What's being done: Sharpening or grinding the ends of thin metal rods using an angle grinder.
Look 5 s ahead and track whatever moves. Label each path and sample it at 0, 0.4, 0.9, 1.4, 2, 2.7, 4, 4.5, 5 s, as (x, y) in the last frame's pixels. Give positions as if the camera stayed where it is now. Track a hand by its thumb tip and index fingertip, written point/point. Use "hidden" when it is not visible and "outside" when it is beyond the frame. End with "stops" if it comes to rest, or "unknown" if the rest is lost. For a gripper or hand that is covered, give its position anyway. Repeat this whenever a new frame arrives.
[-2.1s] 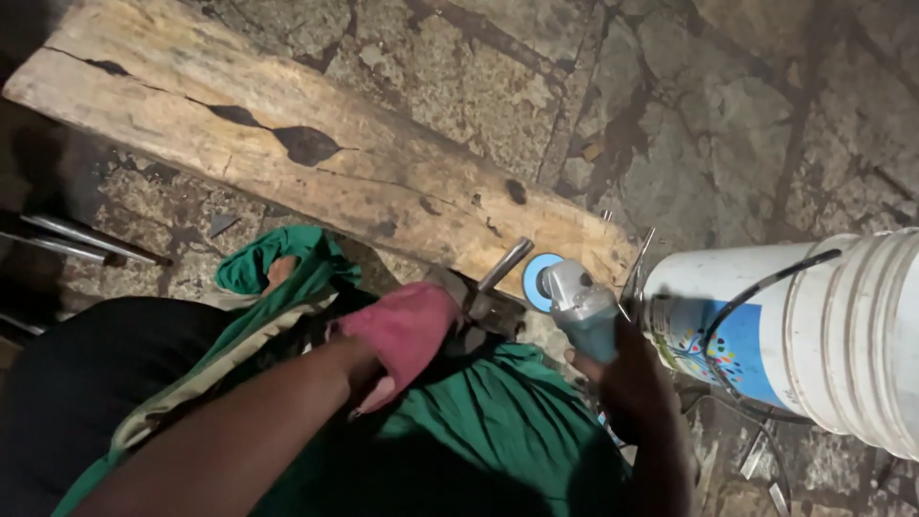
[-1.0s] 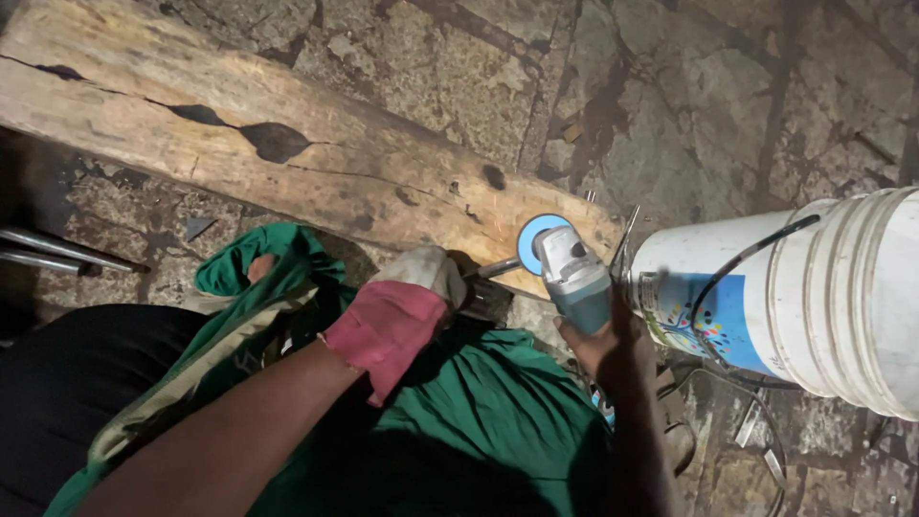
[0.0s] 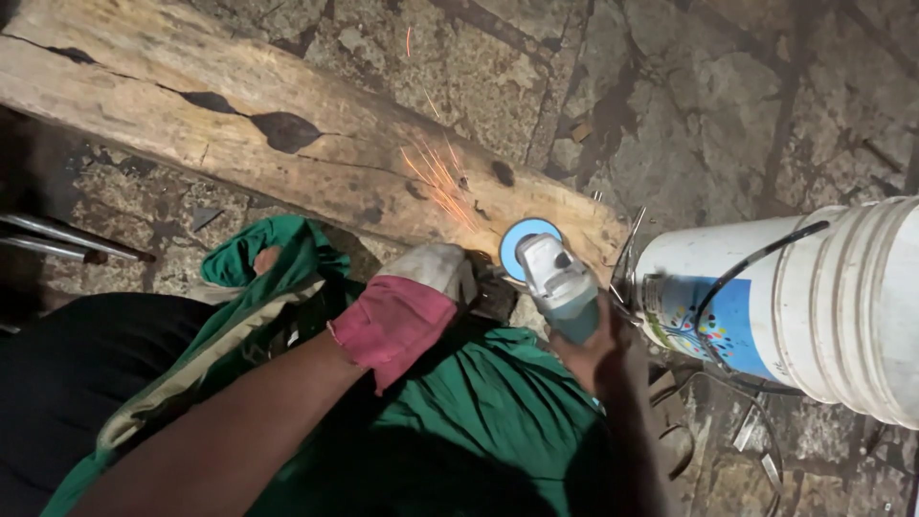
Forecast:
angle grinder with blue disc: (563, 293) (583, 297) (591, 298) (596, 283) (603, 291) (576, 304) (588, 308) (581, 299) (579, 298)
tapered steel rod: (492, 273) (502, 273) (503, 270) (509, 265) (513, 270) (501, 277) (503, 259) (494, 266) (498, 255)
left hand: (464, 281)/(458, 279) (457, 277)/(460, 271) (460, 282)/(459, 277) (443, 282)/(447, 270) (459, 285)/(457, 281) (455, 303)/(460, 287) (420, 276)/(407, 283) (415, 284)/(401, 302) (438, 277)/(418, 283)
right hand: (550, 327)/(592, 283) (568, 332)/(598, 292) (574, 335)/(606, 294) (575, 318)/(604, 285) (582, 328)/(618, 289) (563, 339)/(594, 299) (571, 348)/(587, 306) (564, 345)/(572, 300) (563, 336)/(587, 287)

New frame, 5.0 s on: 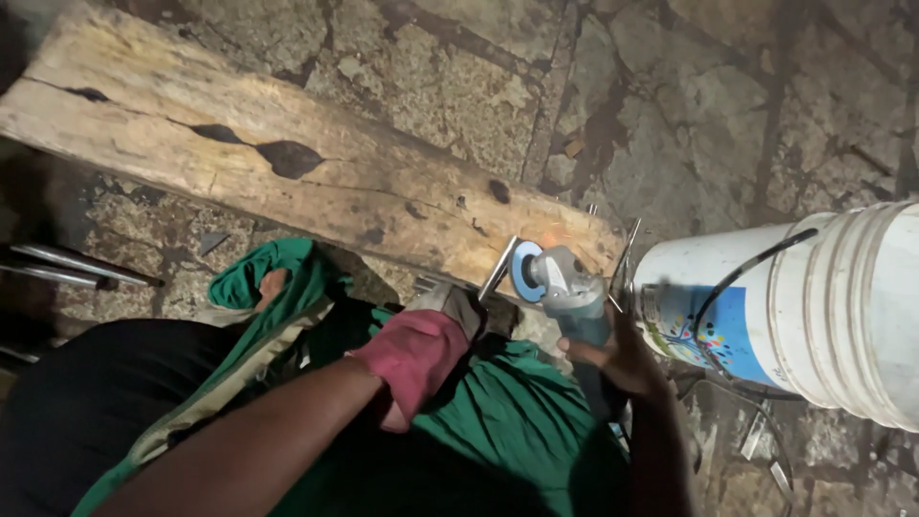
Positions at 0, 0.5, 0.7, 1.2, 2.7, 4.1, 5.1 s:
angle grinder with blue disc: (577, 310) (601, 309) (626, 312) (640, 325) (610, 296) (579, 288) (553, 295)
tapered steel rod: (497, 270) (463, 264) (441, 263) (513, 269) (498, 277) (490, 272) (477, 272)
left hand: (439, 294)/(419, 300) (473, 312)/(447, 314) (458, 315)/(441, 309) (522, 304)/(522, 291) (454, 284)/(452, 280) (448, 286)/(445, 280) (430, 285)/(427, 285)
right hand: (563, 348)/(585, 299) (574, 333)/(604, 305) (593, 334)/(627, 305) (611, 345)/(634, 326) (593, 332)/(632, 299) (560, 326)/(597, 289) (547, 337)/(591, 288)

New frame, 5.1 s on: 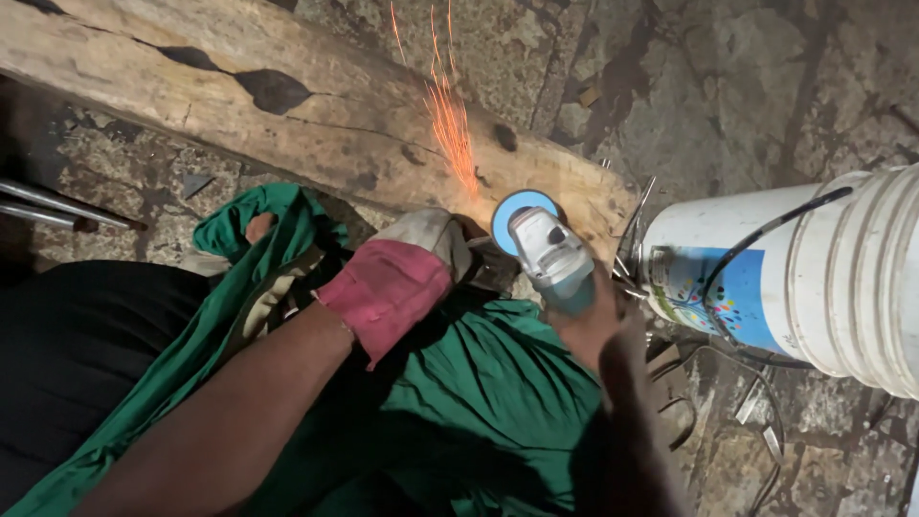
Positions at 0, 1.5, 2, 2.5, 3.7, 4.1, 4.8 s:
angle grinder with blue disc: (557, 266) (591, 261) (569, 267) (602, 262) (535, 257) (567, 252) (540, 270)
tapered steel rod: (481, 241) (499, 243) (489, 247) (500, 241) (470, 242) (489, 252) (465, 251)
left hand: (434, 255)/(430, 254) (454, 265)/(445, 266) (460, 258)/(455, 257) (456, 248)/(456, 248) (434, 279)/(435, 267) (440, 261)/(446, 251) (430, 257)/(426, 247)
right hand: (550, 308)/(597, 259) (572, 295)/(603, 260) (554, 307)/(592, 256) (580, 297)/(617, 263) (541, 304)/(575, 251) (566, 294)/(598, 257) (545, 317)/(578, 267)

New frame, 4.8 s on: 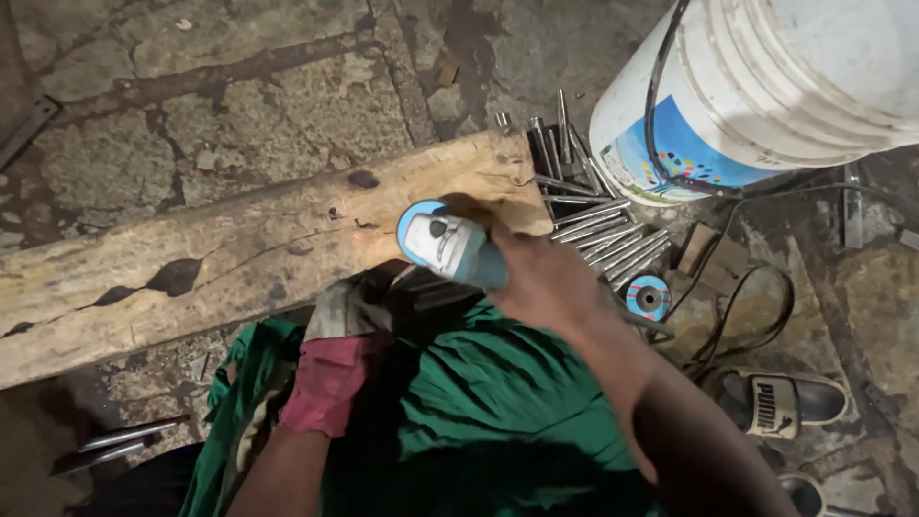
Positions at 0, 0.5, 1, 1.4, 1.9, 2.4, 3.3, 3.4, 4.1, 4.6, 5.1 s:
angle grinder with blue disc: (465, 254) (483, 232) (471, 233) (502, 212) (471, 247) (495, 228) (522, 214) (525, 210) (508, 218) (532, 209) (508, 227)
tapered steel rod: (404, 276) (415, 267) (412, 263) (418, 260) (405, 273) (419, 263) (411, 258) (411, 256) (412, 248) (414, 254) (414, 260)
left hand: (375, 301)/(368, 295) (376, 307)/(377, 282) (384, 302)/(395, 273) (369, 302)/(369, 295) (387, 296)/(381, 291) (382, 297)/(392, 277) (385, 278)/(385, 256) (387, 280)/(387, 259) (400, 268)/(399, 259) (393, 274)/(397, 261) (396, 280)/(400, 263)
right hand: (495, 293)/(501, 228) (511, 272)/(521, 219) (503, 276)/(511, 222) (523, 258)/(539, 203) (502, 286)/(510, 225) (520, 270)/(532, 211) (532, 257)/(550, 196) (536, 257)/(557, 195) (521, 267)/(543, 192) (532, 255)/(547, 202) (516, 271)/(522, 217)

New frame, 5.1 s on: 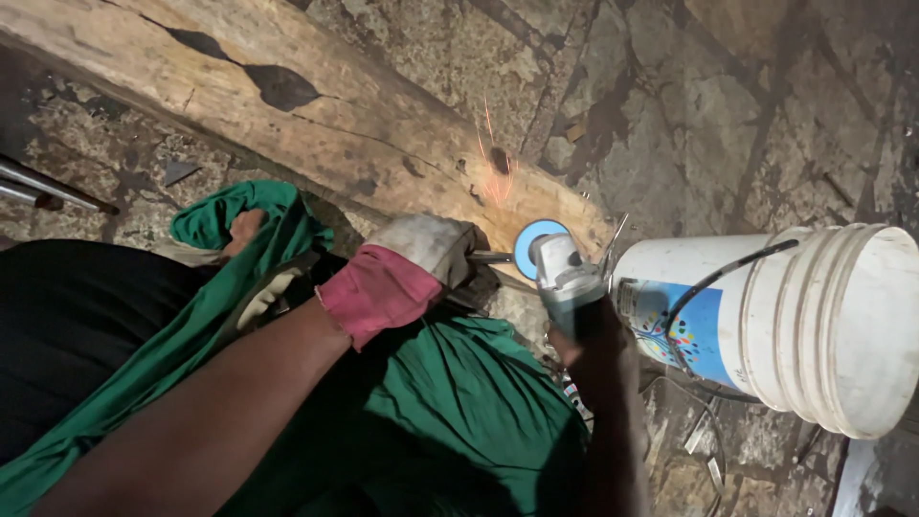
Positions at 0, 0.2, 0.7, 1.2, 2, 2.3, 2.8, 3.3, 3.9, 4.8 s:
angle grinder with blue disc: (569, 289) (551, 285) (597, 286) (573, 291) (589, 288) (582, 285) (559, 286) (597, 291) (559, 290) (596, 287)
right hand: (552, 326)/(581, 289) (536, 325)/(567, 286) (576, 321)/(608, 287) (553, 328)/(585, 291) (569, 324)/(602, 293) (563, 326)/(595, 294) (544, 327)/(577, 291) (574, 331)/(612, 294) (548, 333)/(578, 288) (574, 325)/(608, 292)

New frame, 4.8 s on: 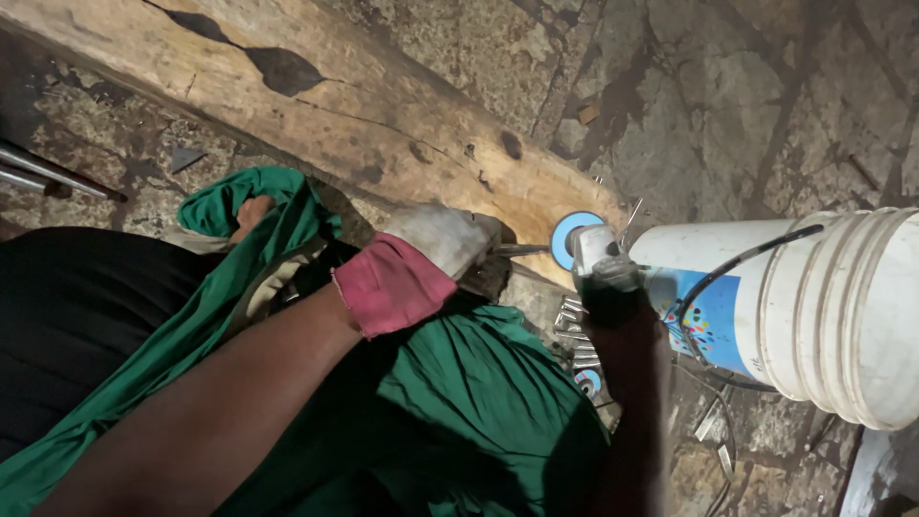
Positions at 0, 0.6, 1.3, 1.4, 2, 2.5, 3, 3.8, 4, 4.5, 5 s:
angle grinder with blue disc: (606, 277) (585, 277) (589, 275) (590, 273) (570, 274) (566, 272) (587, 273) (569, 274) (598, 279) (598, 281) (569, 276)
left hand: (478, 251)/(484, 242) (481, 254)/(497, 236) (472, 254)/(467, 238) (471, 259)/(472, 239) (466, 256)/(468, 241) (483, 260)/(495, 237) (453, 249)/(448, 239) (474, 241)/(482, 229) (480, 239)/(493, 229) (463, 245)/(467, 239) (472, 249)/(475, 237)
right hand: (582, 315)/(618, 282) (565, 319)/(595, 275) (574, 317)/(623, 284) (576, 317)/(624, 284) (561, 320)/(599, 282) (558, 321)/(596, 281) (576, 319)/(617, 285) (554, 320)/(595, 277) (580, 318)/(614, 276) (573, 318)/(607, 283) (552, 319)/(582, 270)

